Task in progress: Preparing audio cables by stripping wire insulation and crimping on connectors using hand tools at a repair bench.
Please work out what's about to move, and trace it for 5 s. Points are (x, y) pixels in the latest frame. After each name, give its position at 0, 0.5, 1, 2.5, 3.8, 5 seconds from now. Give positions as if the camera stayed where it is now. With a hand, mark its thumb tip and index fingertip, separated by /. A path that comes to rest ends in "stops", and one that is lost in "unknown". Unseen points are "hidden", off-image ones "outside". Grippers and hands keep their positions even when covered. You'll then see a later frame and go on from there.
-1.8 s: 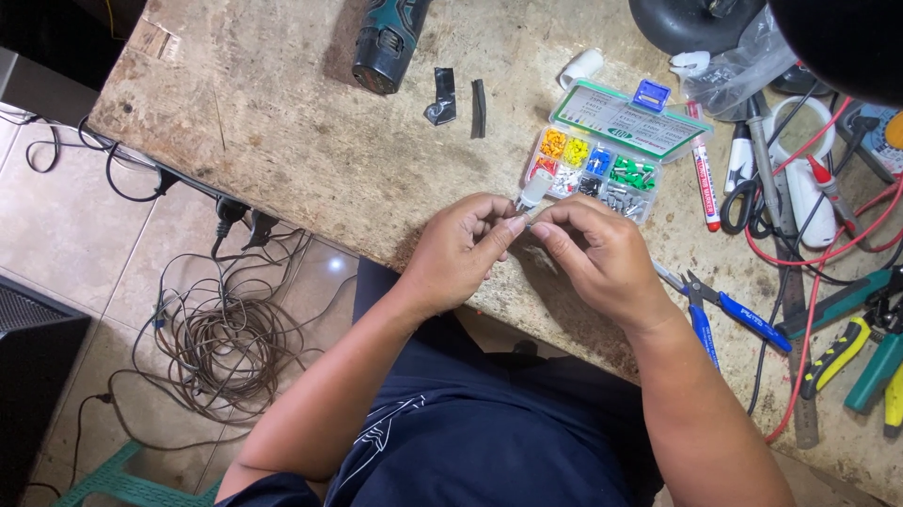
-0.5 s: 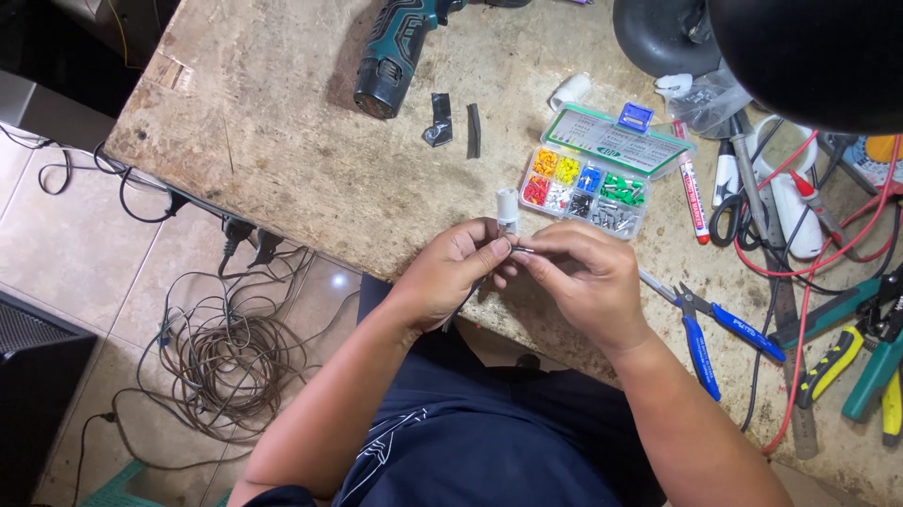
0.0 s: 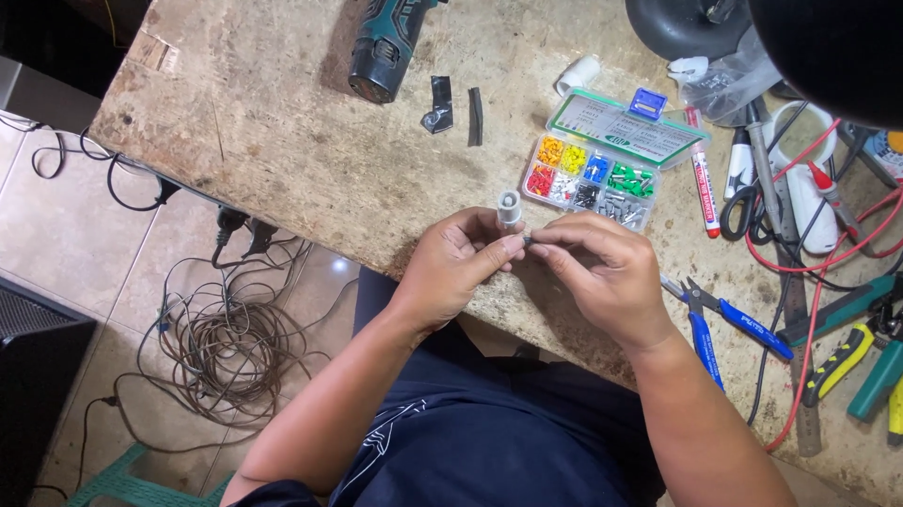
black cable with white connector: (511, 214) (513, 234) (493, 221) (502, 211) (523, 270) (499, 223)
small black wire ferrule: (529, 241) (528, 243) (528, 245) (563, 217) (540, 233) (548, 224)
left hand: (524, 240)/(519, 231) (523, 248)/(521, 234) (514, 246)/(514, 232) (517, 240)/(503, 232) (524, 288)/(523, 276) (521, 249)/(513, 235)
right hand: (535, 242)/(534, 235) (532, 244)/(532, 244) (523, 250)/(526, 227) (574, 214)/(567, 209) (548, 280)/(541, 281) (562, 224)/(558, 209)

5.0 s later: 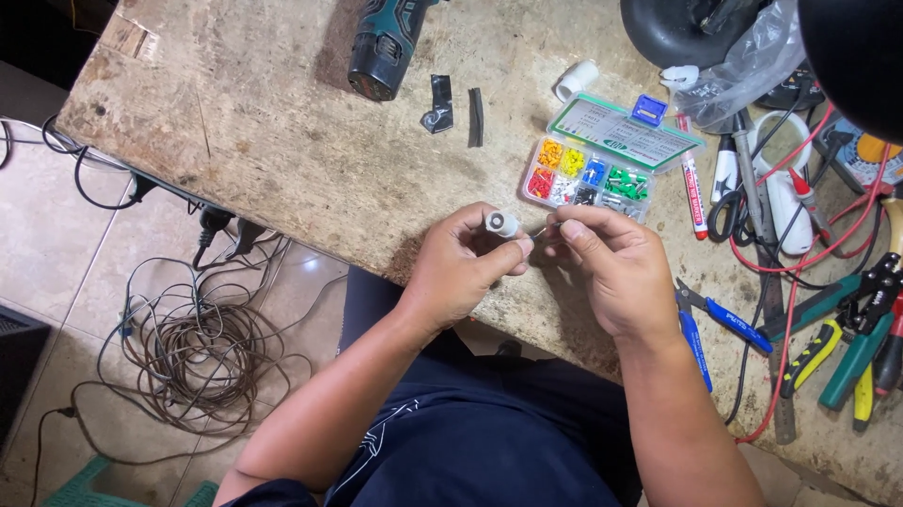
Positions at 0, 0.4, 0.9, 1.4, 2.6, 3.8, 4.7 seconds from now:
black cable with white connector: (502, 225) (508, 228) (509, 230) (517, 236) (529, 256) (517, 258) (523, 289)
small black wire ferrule: (552, 227) (550, 232) (542, 235) (542, 246) hidden hidden hidden
left hand: (524, 251)/(515, 237) (522, 254)/(519, 238) (524, 253)/(518, 241) (527, 259)/(522, 245) (533, 272)/(533, 257) (532, 268)/(527, 255) (526, 271)/(530, 270)
right hand: (564, 226)/(560, 212) (557, 230)/(569, 199) (546, 232)/(555, 208) (547, 251)/(548, 231) (549, 261)/(546, 256) (556, 266)/(548, 253) (549, 264)/(542, 266)

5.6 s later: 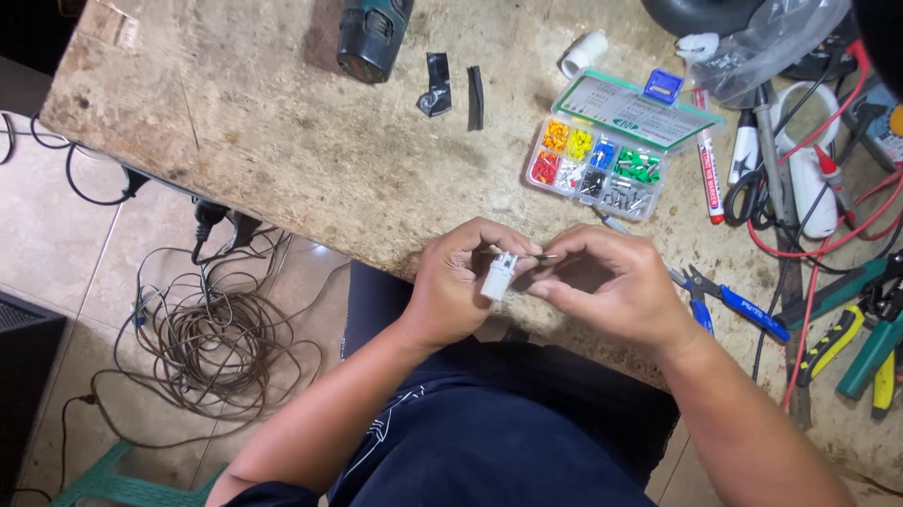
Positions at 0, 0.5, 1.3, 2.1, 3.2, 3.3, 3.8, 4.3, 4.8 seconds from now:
black cable with white connector: (499, 275) (486, 266) (507, 267) (535, 263) (498, 228) (493, 225) (489, 223) (484, 212) (519, 205)
small black wire ferrule: (545, 256) (528, 260) (546, 262) hidden (539, 248) (534, 249) (523, 243) (513, 237) (535, 233)
left hand: (533, 260)/(519, 257) (524, 261)/(508, 249) (532, 273)/(525, 250) (525, 272)/(502, 244) (522, 248)/(482, 234) (519, 247)/(480, 229) (515, 249)/(486, 219) (504, 251)/(476, 211) (528, 249)/(506, 201)
right hand: (539, 279)/(546, 260) (530, 267)/(538, 259) (552, 261)/(554, 254) (549, 259)/(546, 255) (535, 271)/(539, 248) (533, 260)/(539, 245) (519, 261)/(529, 254) (592, 282)/(596, 266) (836, 316)/(869, 328)

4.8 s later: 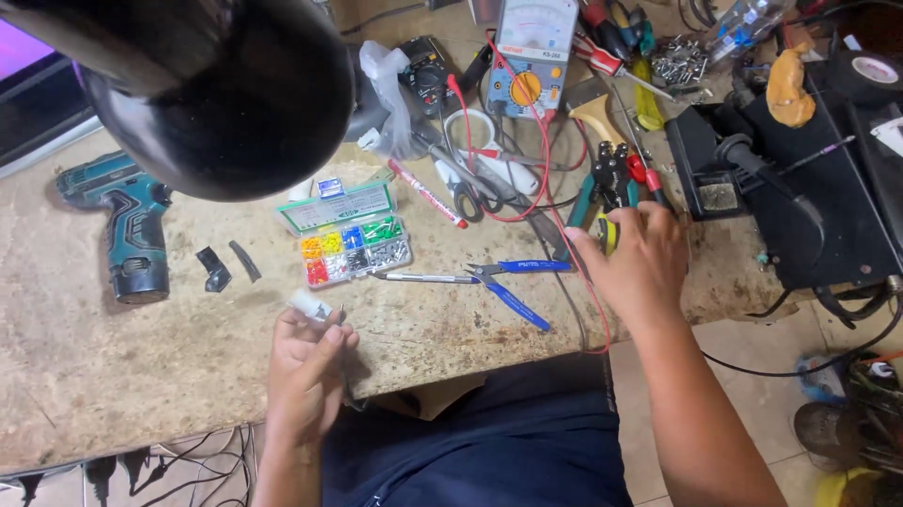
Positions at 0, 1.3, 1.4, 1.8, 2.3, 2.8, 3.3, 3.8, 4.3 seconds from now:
black cable with white connector: (313, 307) (306, 322) (303, 333) (288, 350) (310, 347) (313, 350) (319, 348) stops
green-handled crimping pliers: (607, 183) (675, 164) (630, 192) (454, 349) (443, 371) (435, 373) (431, 383) (435, 387) (437, 387)
small black wire ferrule: (341, 317) (332, 330) (328, 337) (323, 348) (345, 352) (347, 352) (347, 363) stops
left hand: (337, 332)/(308, 309) (327, 349)/(314, 317) (326, 358)/(318, 312) (317, 369)/(302, 338) (338, 368)/(323, 341) (342, 369)/(328, 341) (338, 380)/(319, 345) (340, 384)/(316, 351) (344, 384)/(321, 350)
right hand: (575, 233)/(610, 223) (677, 188)/(660, 155) (634, 246)/(622, 221) (470, 390)/(426, 368) (447, 411)/(420, 395) (435, 416)/(421, 407) (429, 430)/(410, 418) (434, 434)/(411, 416) (433, 436)/(414, 422)

